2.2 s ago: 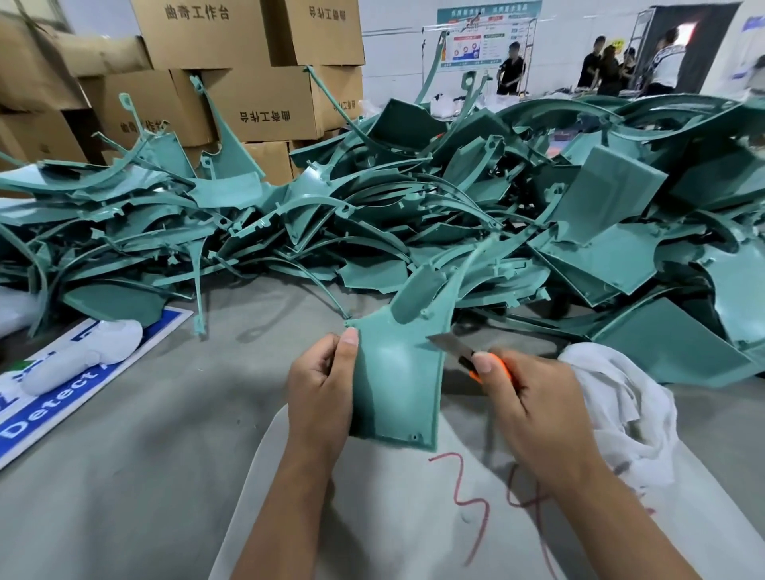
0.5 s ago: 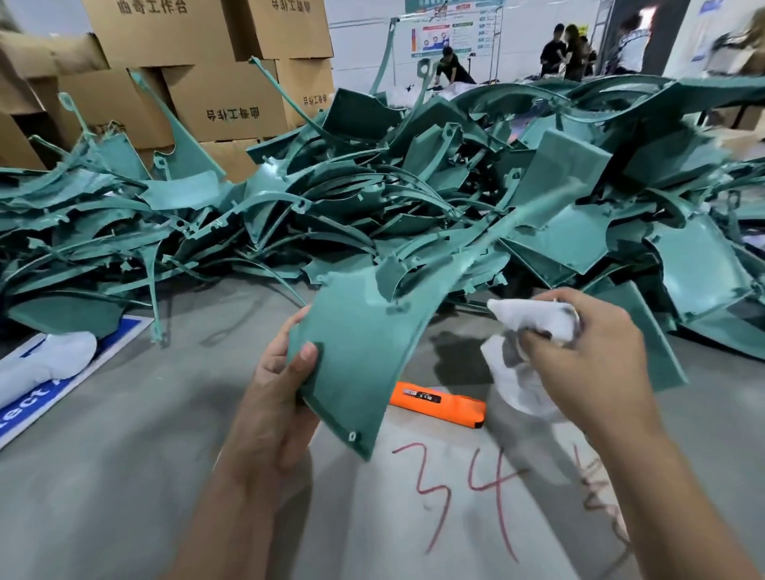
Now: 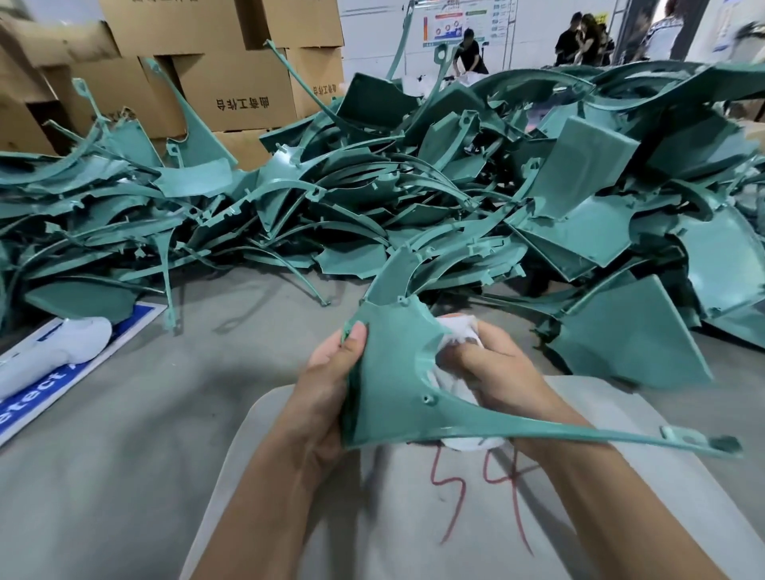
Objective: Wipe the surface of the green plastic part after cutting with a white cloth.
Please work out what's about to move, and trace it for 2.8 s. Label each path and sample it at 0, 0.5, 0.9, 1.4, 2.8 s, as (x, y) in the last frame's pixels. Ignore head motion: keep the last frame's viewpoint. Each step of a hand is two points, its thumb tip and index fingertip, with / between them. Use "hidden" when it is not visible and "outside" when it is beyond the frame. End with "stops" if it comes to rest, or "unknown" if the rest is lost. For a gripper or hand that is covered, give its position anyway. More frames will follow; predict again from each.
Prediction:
green plastic part: (394, 373) (388, 391) (396, 410) (344, 352) (366, 355)
white cloth: (460, 377) (457, 371) (473, 411) (452, 387) (464, 394)
left hand: (365, 325)/(393, 325) (369, 333)/(388, 331) (385, 347)/(402, 348) (328, 322)/(353, 328) (323, 322)/(360, 318)
right hand: (436, 356)/(420, 340) (450, 316)/(412, 319) (430, 338)/(411, 377) (437, 327)/(414, 355) (418, 341)/(420, 379)

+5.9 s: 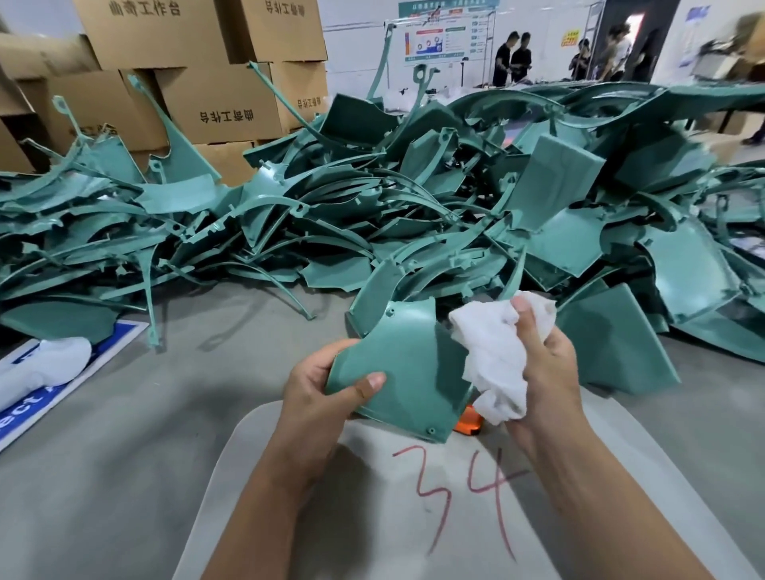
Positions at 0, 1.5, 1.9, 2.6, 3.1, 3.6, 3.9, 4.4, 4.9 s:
green plastic part: (410, 368) (399, 350) (389, 329) (407, 356) (412, 365) (402, 373) (389, 342) (365, 327) (372, 337)
white cloth: (496, 353) (457, 394) (438, 393) (462, 373) (520, 351) (457, 387) (444, 384) (414, 395) (442, 396)
left hand: (383, 378)/(379, 358) (389, 361)/(390, 344) (390, 350)/(388, 332) (418, 377)/(404, 382) (404, 374)/(408, 355) (409, 382)/(407, 365) (382, 364)/(381, 344) (361, 354)/(357, 340) (346, 351)/(347, 334)
right hand: (517, 296)/(495, 324) (462, 316)/(479, 367) (452, 323)/(451, 370) (457, 320)/(462, 335) (533, 298)/(517, 320) (449, 324)/(469, 364) (452, 319)/(466, 370) (430, 326)/(416, 373) (470, 313)/(440, 345)

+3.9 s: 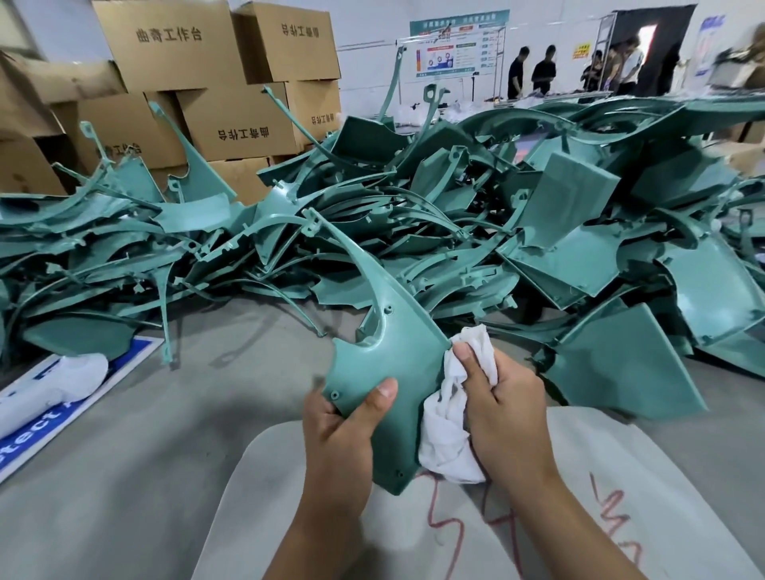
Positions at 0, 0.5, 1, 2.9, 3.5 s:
green plastic part: (397, 365) (373, 350) (380, 361) (454, 417) (397, 378)
white cloth: (453, 409) (423, 420) (452, 420) (519, 364) (463, 369)
left hand: (390, 387)/(389, 366) (368, 378)/(364, 363) (353, 374)/(354, 358) (414, 407)/(437, 392) (362, 386)/(380, 372)
right hand: (461, 342)/(476, 393) (439, 349)/(425, 395) (480, 334)/(450, 366) (495, 357)/(506, 366) (460, 357)/(464, 390)

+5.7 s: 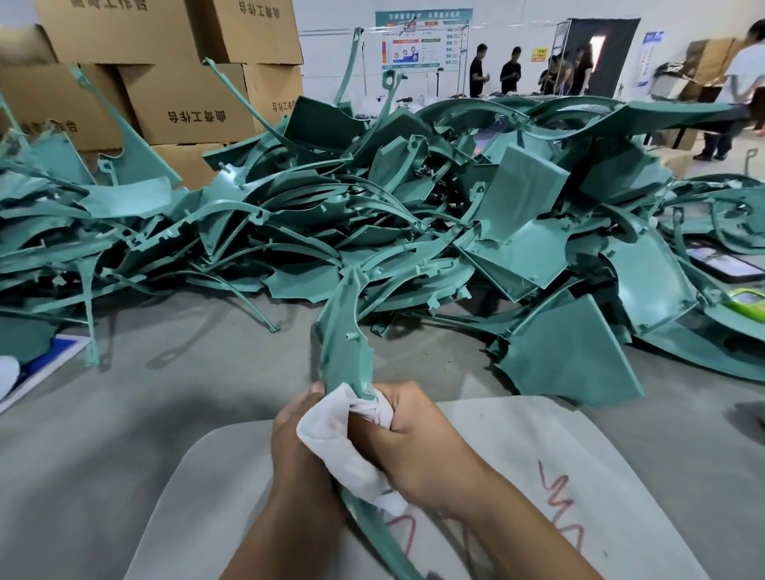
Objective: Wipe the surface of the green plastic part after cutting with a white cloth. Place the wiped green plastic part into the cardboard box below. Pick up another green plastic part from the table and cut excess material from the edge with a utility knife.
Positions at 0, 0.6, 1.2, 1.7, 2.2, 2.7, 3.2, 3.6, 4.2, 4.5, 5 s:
green plastic part: (344, 347) (323, 358) outside hidden hidden hidden hidden hidden hidden hidden hidden
orange utility knife: (369, 456) (369, 456) (369, 456) (369, 456) (369, 456) (369, 456) (352, 408) (390, 361) (408, 357) (419, 350) (372, 424)
white cloth: (344, 442) (449, 422) (477, 430) stops
green plastic part: (340, 307) (340, 307) (340, 307) (340, 307) (340, 307) (340, 307) (340, 307) (338, 293) (360, 264) (331, 275) (258, 330)
left hand: (361, 384)/(352, 403) (286, 382)/(303, 387) outside unknown
right hand: (338, 411)/(364, 448) (481, 314)/(464, 377) outside unknown

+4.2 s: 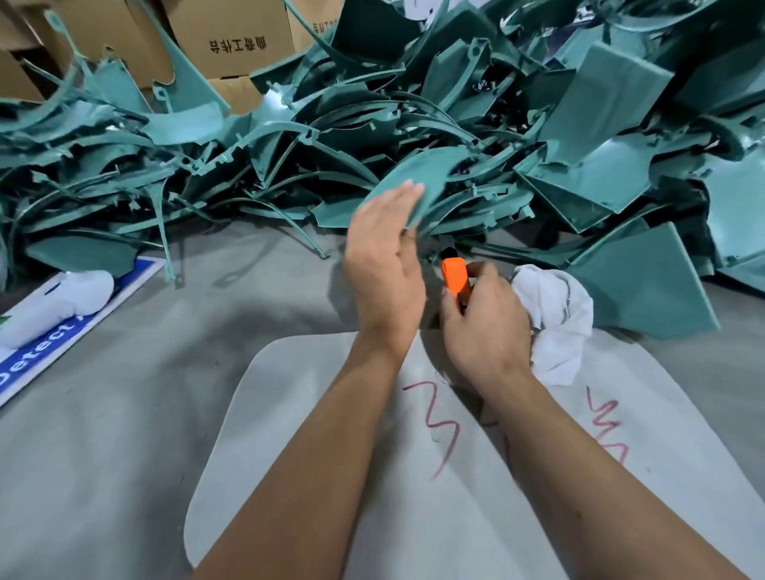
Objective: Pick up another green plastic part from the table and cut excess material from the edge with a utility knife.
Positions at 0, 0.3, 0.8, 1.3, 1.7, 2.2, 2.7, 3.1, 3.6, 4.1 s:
orange utility knife: (457, 281) (469, 275) (421, 339) (426, 279) (502, 260) (389, 302) (399, 280) (482, 244) (378, 299) (465, 240)
green plastic part: (412, 183) (383, 193) (310, 252) (354, 259) (424, 250) (323, 252) (344, 266) (376, 255) (373, 252) (338, 282)
left hand: (395, 226)/(405, 191) (360, 233)/(369, 203) (271, 273)/(268, 279) (324, 280)/(327, 261) (383, 319)/(396, 233) (323, 265)/(330, 294) (351, 272)/(355, 295) (368, 272)/(378, 255) (359, 286)/(367, 296) (305, 307)/(312, 291)
right hand: (447, 285)/(468, 275) (462, 275)/(473, 278) (408, 337)/(433, 345) (411, 286)/(411, 276) (457, 246)/(459, 267) (377, 314)/(388, 290) (397, 289)/(392, 270) (481, 248)/(480, 238) (381, 304)/(373, 282) (465, 248)/(463, 234)

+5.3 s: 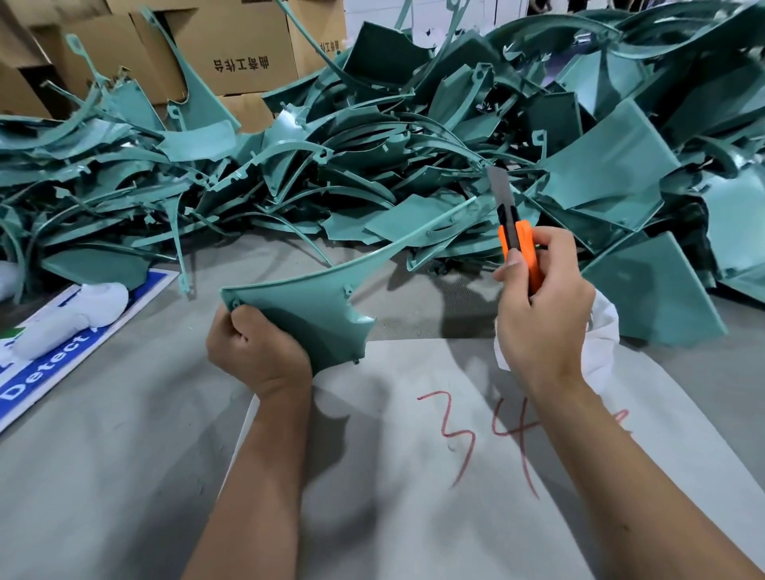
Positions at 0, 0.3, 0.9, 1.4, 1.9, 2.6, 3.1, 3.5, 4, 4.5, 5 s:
orange utility knife: (519, 249) (425, 295) (530, 250) (453, 271) (460, 271) (480, 262) (554, 242) (578, 248) (551, 248) (531, 255) (484, 265)
green plastic part: (313, 317) (316, 315) (309, 305) (373, 334) (362, 314) (365, 321) (361, 325) (358, 325) (351, 304) (340, 310) (341, 307)
left hand: (246, 313)/(255, 334) (251, 313)/(259, 330) (271, 300)/(285, 303) (380, 336)/(400, 290) (371, 338)/(411, 322) (380, 330)/(407, 331) (367, 334)/(408, 323) (359, 328)/(395, 325) (322, 327)/(344, 287) (335, 315)/(351, 294) (354, 314)/(355, 281)
right hand: (521, 255)/(519, 245) (426, 296)/(420, 284) (530, 252)/(530, 243) (446, 277)/(441, 264) (456, 275)/(448, 269) (481, 268)/(475, 251) (549, 247)/(550, 226) (567, 247)/(571, 232) (544, 242)/(538, 266) (528, 252)/(525, 272) (476, 260)/(475, 284)

